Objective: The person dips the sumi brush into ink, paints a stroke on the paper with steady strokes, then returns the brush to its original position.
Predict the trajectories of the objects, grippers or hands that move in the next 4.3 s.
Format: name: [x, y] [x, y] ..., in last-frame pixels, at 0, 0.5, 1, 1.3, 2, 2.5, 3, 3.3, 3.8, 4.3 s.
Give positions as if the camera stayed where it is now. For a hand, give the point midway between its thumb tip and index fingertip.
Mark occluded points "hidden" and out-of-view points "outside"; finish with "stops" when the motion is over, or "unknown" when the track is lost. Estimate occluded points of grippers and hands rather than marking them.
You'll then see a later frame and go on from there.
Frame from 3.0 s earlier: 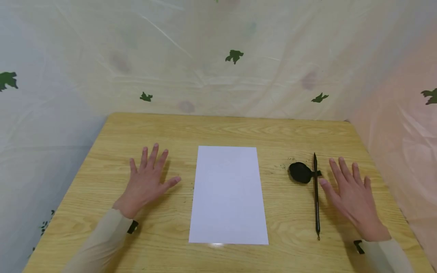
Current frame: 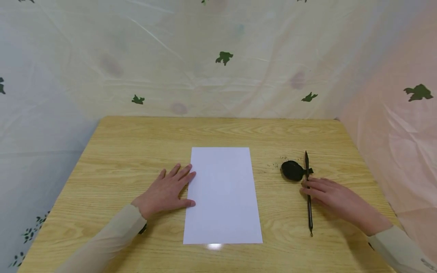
black sumi brush: [309, 192] [308, 191] [307, 191] [311, 188] [326, 179] [331, 176] [334, 171] [336, 167] [342, 162] [344, 155]
right hand: [307, 195] [309, 194] [307, 193] [314, 191] [326, 179] [327, 175] [328, 166] [329, 163] [333, 156] [336, 153]

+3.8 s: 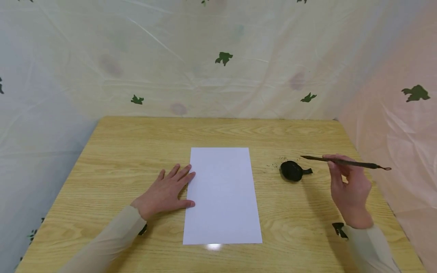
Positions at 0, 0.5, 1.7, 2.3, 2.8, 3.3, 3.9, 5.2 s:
black sumi brush: [341, 162] [343, 155] [330, 151] [328, 151] [329, 152] [334, 151] [328, 150] [332, 150]
right hand: [332, 156] [335, 153] [326, 149] [325, 150] [326, 150] stops

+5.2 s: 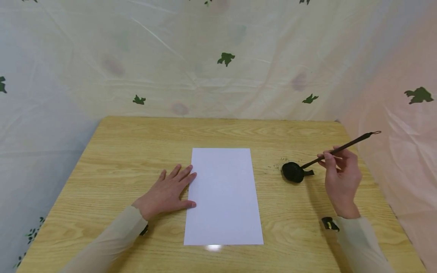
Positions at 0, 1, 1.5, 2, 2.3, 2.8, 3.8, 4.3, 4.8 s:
black sumi brush: [334, 152] [334, 153] [338, 153] [336, 155] [337, 155] [338, 155] [342, 156] [342, 154] [334, 151]
right hand: [331, 150] [332, 151] [336, 151] [333, 154] [335, 154] [335, 154] [339, 154] [337, 152] [327, 149]

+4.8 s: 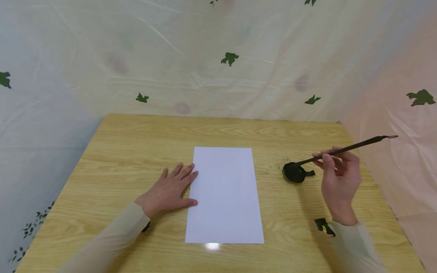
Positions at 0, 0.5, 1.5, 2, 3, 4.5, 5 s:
black sumi brush: [336, 152] [320, 150] [281, 149] [262, 151] [234, 156] [210, 161] [209, 162]
right hand: [329, 150] [313, 148] [275, 148] [256, 153] [228, 159] [206, 165] [205, 165]

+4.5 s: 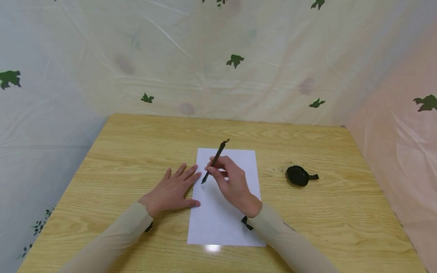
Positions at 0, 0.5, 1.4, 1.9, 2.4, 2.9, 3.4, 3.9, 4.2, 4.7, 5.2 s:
black sumi brush: [214, 162] [213, 163] [212, 163] [213, 164] [214, 164] [217, 164] [219, 165] [221, 165] [223, 165] [225, 166] [227, 166]
right hand: [210, 166] [209, 166] [209, 167] [210, 167] [212, 168] [213, 168] [216, 168] [218, 169] [219, 169] [222, 169] [223, 169]

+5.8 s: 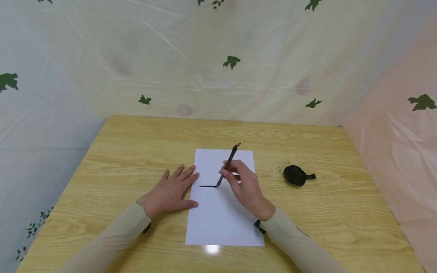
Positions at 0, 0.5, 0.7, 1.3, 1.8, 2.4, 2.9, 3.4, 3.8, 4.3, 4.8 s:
black sumi brush: [227, 166] [229, 166] [230, 166] [232, 167] [234, 167] [236, 167] [239, 167] [241, 167] [244, 167] [246, 167] [249, 167]
right hand: [223, 169] [225, 170] [226, 170] [228, 170] [230, 170] [233, 170] [235, 170] [237, 170] [240, 170] [242, 170] [245, 170]

